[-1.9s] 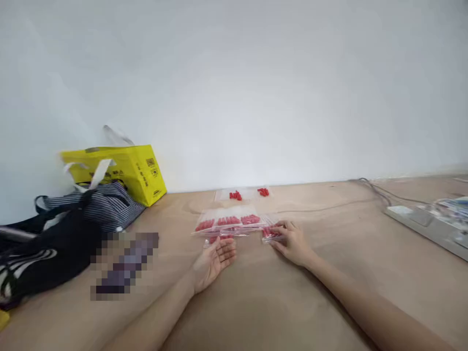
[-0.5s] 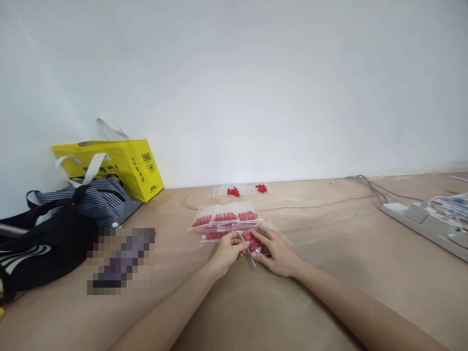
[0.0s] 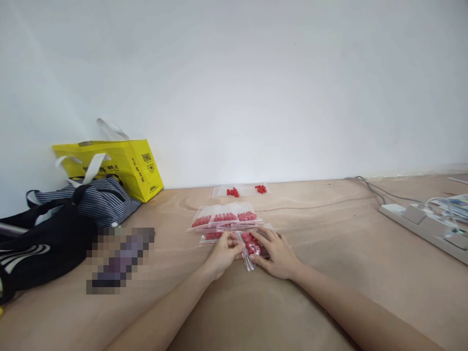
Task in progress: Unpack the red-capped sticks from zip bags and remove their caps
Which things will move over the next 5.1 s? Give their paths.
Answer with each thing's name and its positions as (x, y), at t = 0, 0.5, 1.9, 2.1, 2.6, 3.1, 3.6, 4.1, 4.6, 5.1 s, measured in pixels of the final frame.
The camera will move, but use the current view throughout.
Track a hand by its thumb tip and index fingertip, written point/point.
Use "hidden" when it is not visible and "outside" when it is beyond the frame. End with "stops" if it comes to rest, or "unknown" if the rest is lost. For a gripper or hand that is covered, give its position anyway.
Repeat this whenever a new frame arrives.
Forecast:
clear zip bag: (258, 242) (256, 247) (254, 243) (255, 245) (257, 246) (259, 250) (261, 251) (266, 248) (269, 250) (282, 237)
bunch of red-capped sticks: (252, 244) (252, 249) (248, 244) (249, 245) (246, 246) (247, 251) (248, 252) (239, 248) (243, 254) (236, 249)
red-capped stick: hidden hidden hidden hidden hidden hidden hidden (251, 241) (256, 244) (270, 229)
left hand: (250, 242)/(238, 239) (250, 244)/(236, 237) (239, 244)/(237, 243) (236, 243)/(241, 242) (241, 246)/(245, 237) (247, 258)/(249, 246) (247, 262)/(255, 250) (235, 252)/(243, 246) (247, 260)/(252, 251) (235, 252)/(239, 254)
right hand: (251, 258)/(250, 233) (240, 267)/(247, 250) unknown

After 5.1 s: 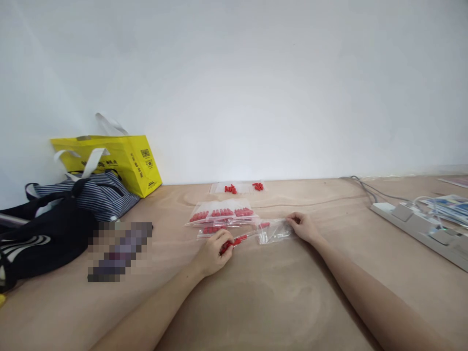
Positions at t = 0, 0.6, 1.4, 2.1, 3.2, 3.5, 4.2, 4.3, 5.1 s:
clear zip bag: (275, 231) (282, 220) (284, 219) (284, 219) (279, 221) (274, 241) (272, 251) (268, 250) (266, 250)
clear zip bag: (243, 209) (243, 209) (243, 208) (283, 198) (296, 210) stops
bunch of red-capped sticks: (231, 243) (250, 237) (247, 240) (247, 240) (254, 228) stops
red-capped stick: (265, 225) (276, 213) (275, 214) (275, 214) (275, 221) (272, 237) (263, 243) (260, 243) (235, 251)
left hand: (230, 246)/(234, 247) (255, 240)/(253, 238) (224, 222)/(228, 214) (230, 232)/(236, 221) (259, 239)/(262, 225) (256, 246)/(258, 230) (254, 249)/(257, 248) (256, 249)/(258, 247) (238, 252)/(239, 251)
right hand: (288, 221)/(286, 222) (300, 218)/(298, 219) (247, 217)/(244, 217) (296, 204)/(293, 202) (285, 228)/(286, 233) (288, 251)/(288, 256) (274, 254)/(269, 238) (272, 258)/(265, 239) (270, 251)/(265, 235)

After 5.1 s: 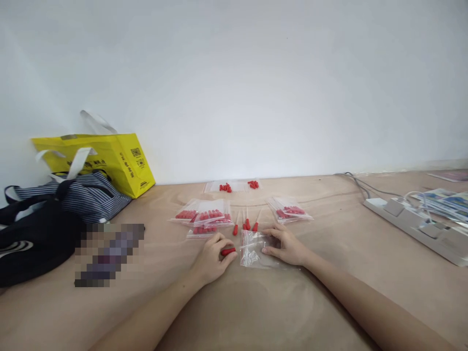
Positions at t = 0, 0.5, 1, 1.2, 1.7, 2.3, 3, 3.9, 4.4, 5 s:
clear zip bag: (257, 251) (261, 252) (269, 231) (285, 207) (306, 207) (312, 211) stops
clear zip bag: (290, 209) (290, 209) (290, 209) (290, 209) (290, 209) (276, 214) (252, 260) stops
red-capped stick: (228, 252) (217, 226) (233, 230) (239, 231) (239, 228) (238, 226) hidden hidden hidden hidden
red-capped stick: hidden hidden hidden hidden hidden hidden hidden (267, 238) (267, 240) (254, 226)
left hand: (232, 252)/(233, 251) (218, 229)/(219, 235) (238, 222)/(238, 225) (239, 225)/(237, 225) (246, 236)/(240, 224) (241, 237)/(240, 237) (236, 248)/(240, 244) (236, 253)/(229, 247) (233, 254)/(229, 251) (228, 254)/(225, 260)
right hand: (264, 251)/(259, 234) (265, 244)/(269, 242) (280, 219)/(279, 218) (297, 203)/(294, 202) (316, 203)/(315, 203) (275, 218)/(268, 219) (254, 281)/(243, 243) (243, 289)/(238, 248) (273, 243)/(272, 238) (256, 224)/(254, 226)

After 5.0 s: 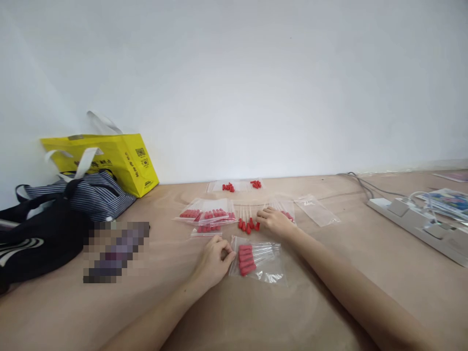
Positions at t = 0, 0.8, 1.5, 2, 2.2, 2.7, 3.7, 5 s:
clear zip bag: (257, 259) (254, 256) (255, 255) (255, 260) (255, 259) (251, 251) stops
left hand: (232, 252)/(230, 258) (234, 247)/(229, 253) (238, 251)/(236, 249) (243, 250)/(233, 246) (243, 251)/(232, 246) (230, 249)/(234, 249) (243, 259)/(252, 251) (239, 256)/(250, 251)
right hand: (260, 223)/(257, 225) (247, 279)/(242, 244) (250, 277)/(243, 244) (242, 250)/(235, 248) (243, 248)/(239, 252) (257, 259)/(251, 235) (264, 268)/(254, 241) (266, 256)/(254, 244)

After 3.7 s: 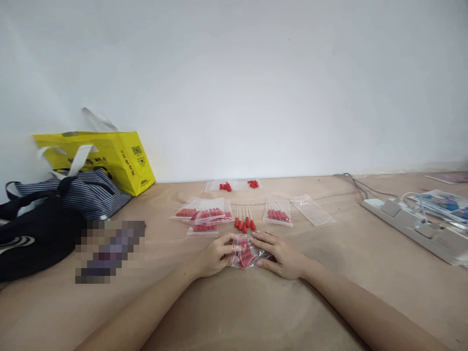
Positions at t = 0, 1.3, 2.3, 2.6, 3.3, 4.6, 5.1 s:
few red-capped sticks: (241, 245) (239, 245) (219, 253) (225, 252) (168, 250) (239, 217) (239, 217)
few red-capped sticks: (246, 259) (244, 258) (243, 255) (243, 255) (239, 253) (237, 256) (236, 256)
left hand: (238, 259)/(248, 251) (234, 256)/(246, 250) (219, 254)/(229, 246) (231, 251)/(243, 244) (184, 248)/(188, 246) (228, 256)/(236, 255) (231, 258)/(243, 251)
right hand: (259, 267)/(249, 240) (261, 255)/(250, 244) (262, 251)/(252, 245) (261, 252)/(251, 247) (265, 249)/(255, 245) (262, 252)/(252, 247) (258, 254)/(250, 251)

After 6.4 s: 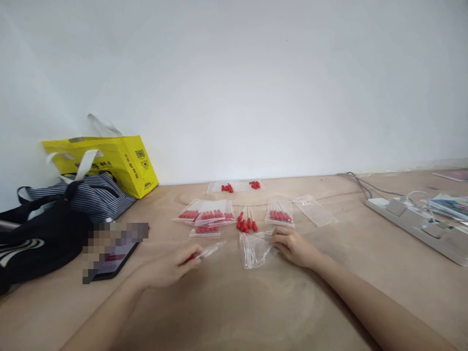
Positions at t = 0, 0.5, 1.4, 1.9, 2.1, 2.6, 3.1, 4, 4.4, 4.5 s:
clear zip bag: (257, 249) (299, 224) (312, 212) stops
zip bag of red-capped sticks: (280, 213) (280, 213) (281, 212) (279, 210) (278, 212) (269, 241) (256, 251) (252, 249) stops
pile of filled zip bags: (206, 217) (206, 217) (203, 213) (197, 216) (195, 218) stops
few red-capped sticks: (195, 255) (210, 244) (231, 228) stops
left hand: (205, 258)/(205, 264) (239, 213)/(240, 207) (225, 226)/(232, 214) (211, 232)/(220, 222) (225, 237)/(229, 227) (232, 241)/(234, 239) (233, 252)/(230, 258) (234, 253)/(238, 259) (234, 259)/(238, 258) (234, 262)/(238, 261)
right hand: (274, 242)/(269, 249) (308, 215)/(301, 220) (254, 231)/(252, 220) (275, 225)/(268, 219) (277, 220)/(272, 218) (269, 251)/(267, 256) (244, 255)/(241, 256) (247, 263)/(238, 264) (244, 263)/(243, 267) (244, 264)/(244, 267)

